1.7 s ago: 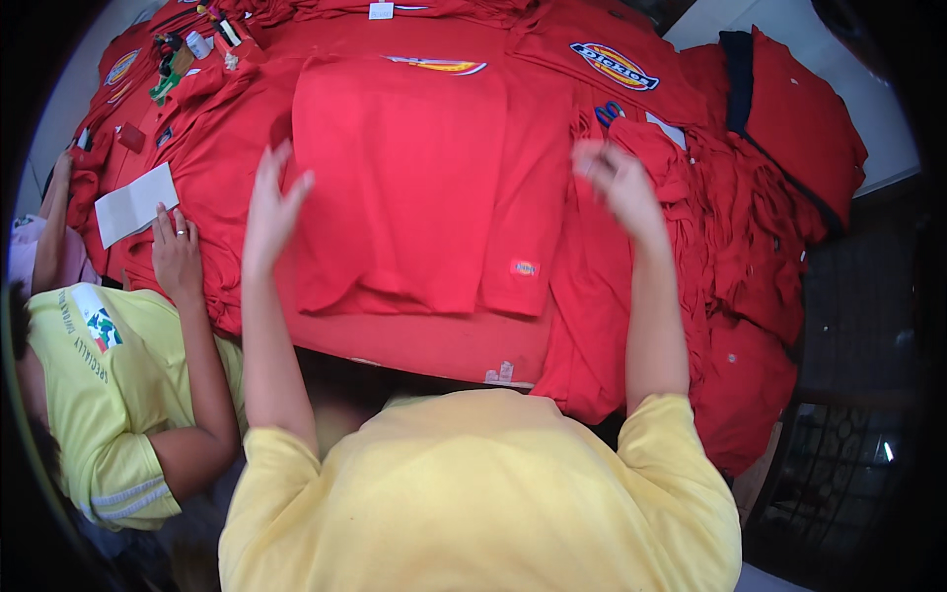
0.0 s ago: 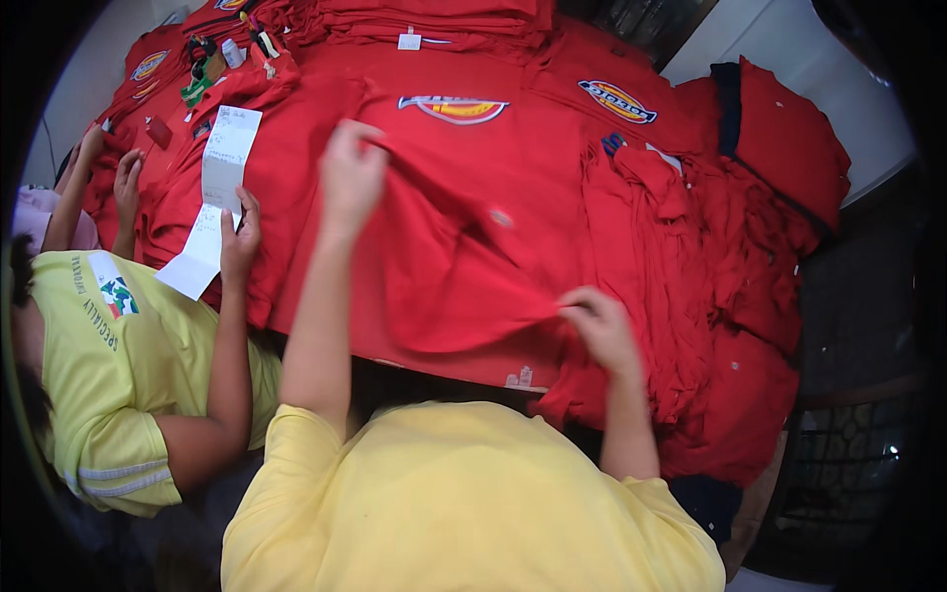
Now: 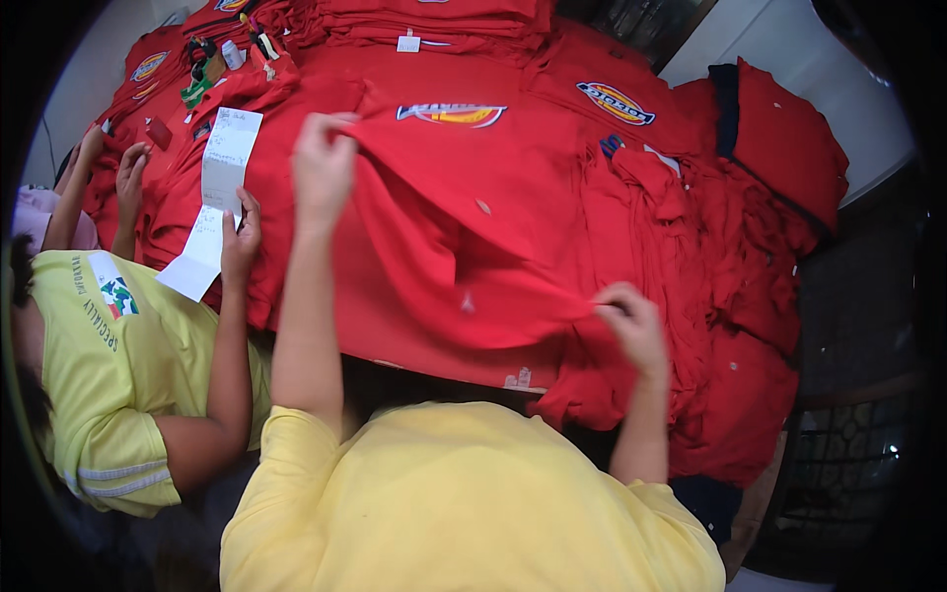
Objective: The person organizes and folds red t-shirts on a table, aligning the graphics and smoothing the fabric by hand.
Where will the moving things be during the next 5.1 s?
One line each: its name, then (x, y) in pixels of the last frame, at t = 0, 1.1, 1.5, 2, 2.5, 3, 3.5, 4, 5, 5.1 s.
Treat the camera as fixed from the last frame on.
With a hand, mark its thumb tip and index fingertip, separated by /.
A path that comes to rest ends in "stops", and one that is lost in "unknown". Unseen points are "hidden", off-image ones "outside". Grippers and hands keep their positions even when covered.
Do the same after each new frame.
red sleeveless Dickies shirt: (459, 229) (466, 221) (459, 227) (448, 239) (458, 240) (458, 221) (441, 217) (468, 237) (452, 243) (446, 243)
small dark thread snips: hidden hidden (584, 205) (492, 257) (487, 215) (491, 158) hidden hidden hidden hidden
left hand: (339, 137)/(342, 125) (264, 280)/(273, 276) (402, 282)/(405, 267) (425, 295)/(426, 266) (432, 227)/(427, 199) (448, 161)/(443, 134) (369, 201)/(351, 187) (391, 295)/(374, 278) (397, 269)/(396, 252) (398, 246)/(400, 223)
right hand: (612, 315)/(610, 311) (648, 328)/(646, 321) (574, 218)/(573, 194) (500, 275)/(497, 238) (494, 222)/(487, 198) (493, 159)/(491, 140) (573, 123)/(573, 105) (479, 99)/(479, 95) (505, 266)/(500, 236) (458, 292)/(455, 255)

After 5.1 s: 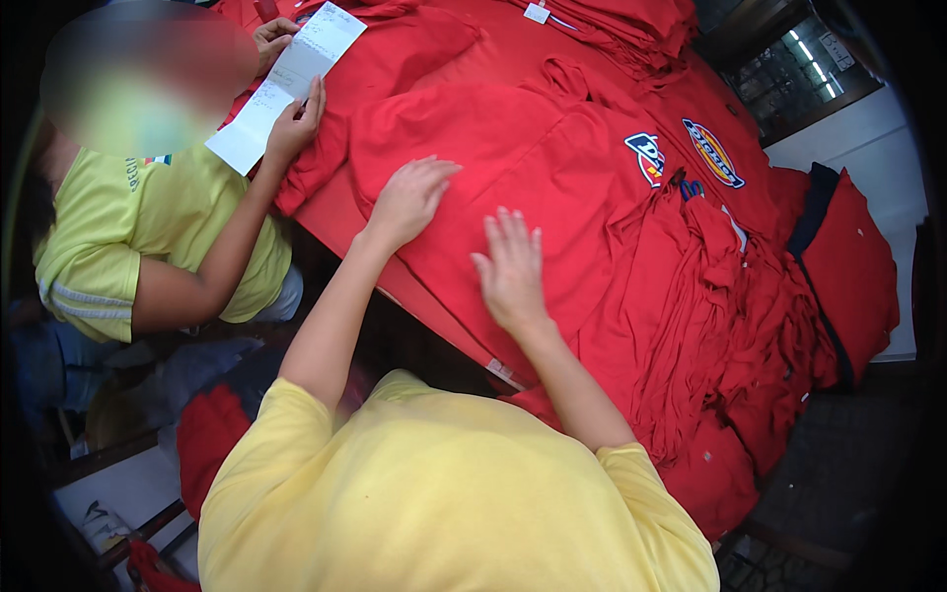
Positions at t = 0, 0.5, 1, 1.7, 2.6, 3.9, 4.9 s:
red sleeveless Dickies shirt: (488, 207) (484, 219) (498, 202) (510, 192) (495, 190) (512, 201) (512, 201)
left hand: (441, 191)/(451, 170) (427, 239)/(435, 207) (479, 184)/(483, 152) (507, 129)/(519, 109) (497, 219)/(499, 182) (438, 281)/(435, 274) (445, 279)/(441, 274)
right hand: (480, 259)/(492, 222) (459, 313)/(463, 273) (534, 202)/(547, 181) unknown

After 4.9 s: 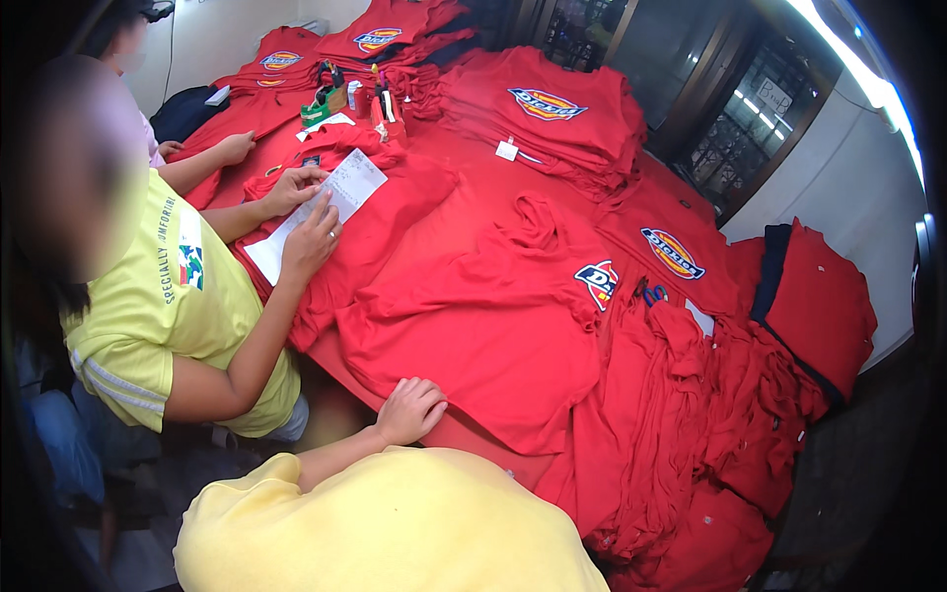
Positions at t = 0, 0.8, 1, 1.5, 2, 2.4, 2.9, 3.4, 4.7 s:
red sleeveless Dickies shirt: (496, 337) (496, 337) (496, 337) (494, 340) (511, 350) (521, 353) (435, 551) (513, 356) (499, 337)
left hand: (442, 406)/(438, 401) (444, 405)/(440, 402) (443, 405)/(439, 401) (443, 407)/(439, 401) (546, 430)/(539, 437) (327, 310)/(328, 307) (166, 557)/(158, 541) (338, 171)/(345, 159) (322, 360)/(337, 344)
right hand: (522, 492)/(517, 487) (523, 501)/(518, 497) (523, 504)/(517, 500) (522, 516)/(516, 512) (527, 441)/(530, 417) (703, 411)/(703, 400) (777, 581)/(786, 578) (780, 334)/(780, 321) (594, 470)/(594, 460)

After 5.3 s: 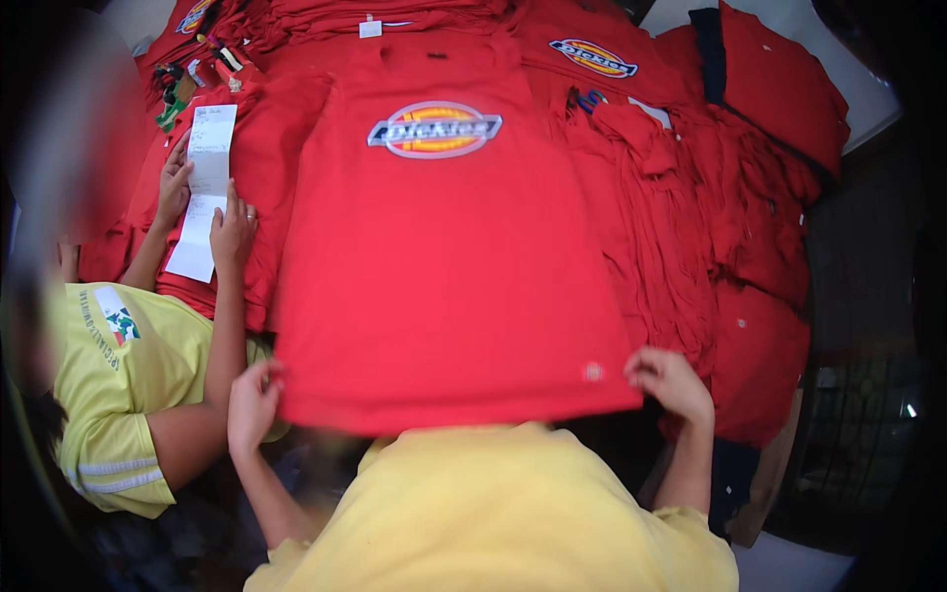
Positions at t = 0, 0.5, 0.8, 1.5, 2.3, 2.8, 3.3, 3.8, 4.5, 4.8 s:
red sleeveless Dickies shirt: (444, 244) (439, 241) (440, 234) (435, 246) (432, 254) (402, 403) (436, 157) (439, 245) (439, 262) (440, 278)
left hand: (276, 376)/(277, 357) (304, 201)/(297, 198) (359, 212)/(361, 197) (378, 242)/(365, 234) (163, 167)/(163, 164) unknown
right hand: (633, 375)/(629, 369) (582, 196)/(588, 201) (520, 220)/(521, 211) (493, 237)/(507, 228) (744, 191)/(748, 192) (856, 272)/(863, 257) (754, 192)/(750, 172) (592, 317)/(590, 310) (503, 338)/(501, 305) (516, 338)/(509, 324)

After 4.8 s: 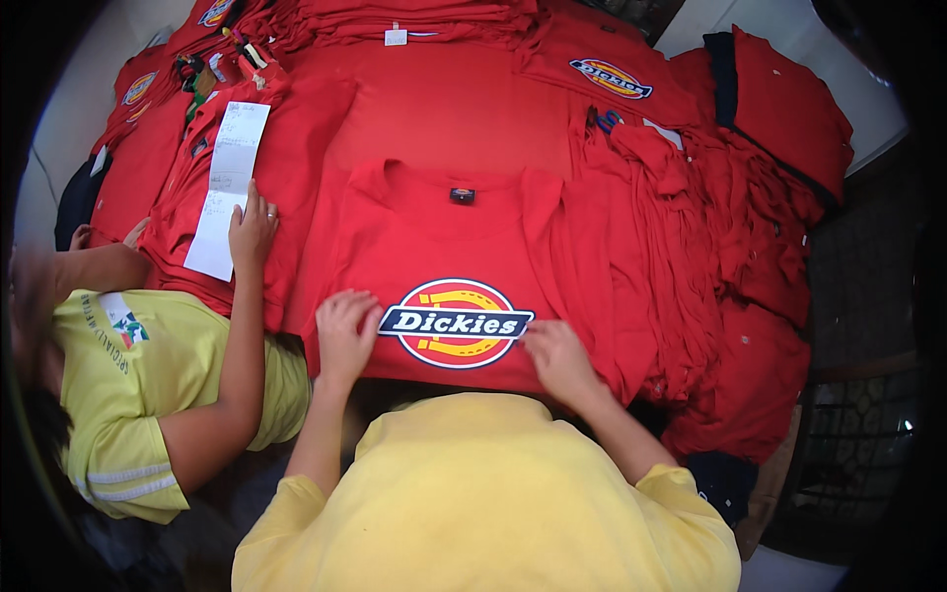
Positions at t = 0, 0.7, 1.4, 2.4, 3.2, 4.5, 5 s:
red sleeveless Dickies shirt: (459, 289) (456, 275) (469, 267) (456, 273) (459, 259) (458, 264) (467, 257)
left hand: (375, 316)/(371, 295) (380, 151)/(367, 159) (529, 212)/(528, 177) (473, 185)/(466, 173) (346, 153)/(370, 148) (358, 141)/(377, 147) (487, 272)/(488, 284)
right hand: (531, 349)/(525, 336) (530, 160)/(541, 159) (594, 163)/(592, 164) (596, 174)/(580, 171) (598, 160)/(557, 159) (565, 149)/(535, 160) (488, 282)/(471, 268)

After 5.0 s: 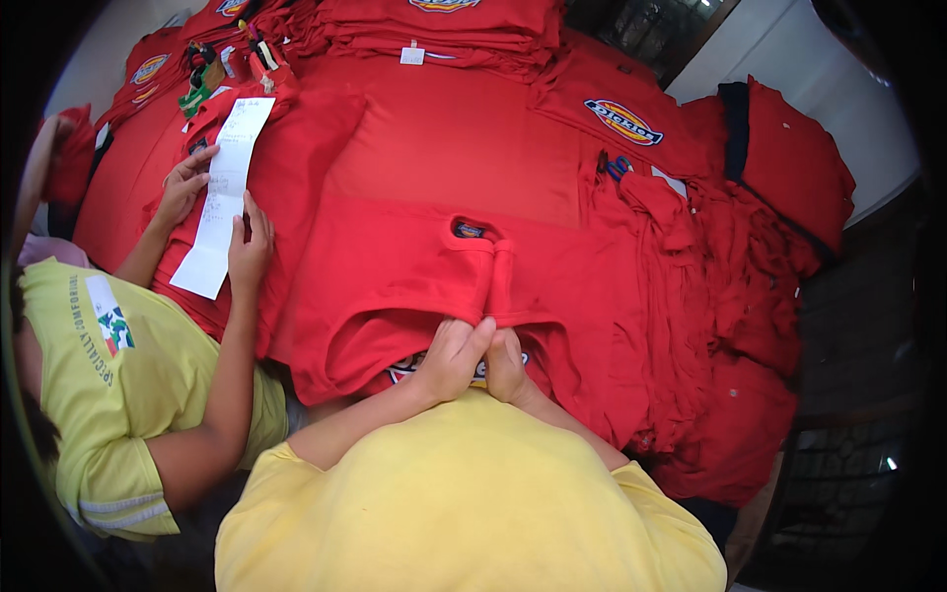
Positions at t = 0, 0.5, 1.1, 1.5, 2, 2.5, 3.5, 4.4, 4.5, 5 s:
red sleeveless Dickies shirt: (466, 303) (465, 319) (459, 310) (459, 308) (458, 303) (458, 298) (458, 313) (447, 302) (448, 299) (434, 292)
left hand: (487, 322)/(485, 332) (478, 361)/(497, 309) (430, 277)/(444, 301) (433, 279)/(443, 309) (367, 223)/(411, 215) (438, 326)/(478, 291) (332, 304)/(339, 305) (418, 241)/(422, 220) (447, 238)/(444, 202) (410, 229)/(393, 183)
right hand: (486, 332)/(468, 313) (489, 379)/(467, 298) (492, 237)/(483, 241) (482, 234)/(474, 235) (556, 204)/(529, 215) (471, 344)/(448, 313) (636, 306)/(618, 294) (506, 230)/(497, 223) (475, 236)/(472, 215) (463, 242)/(472, 205)

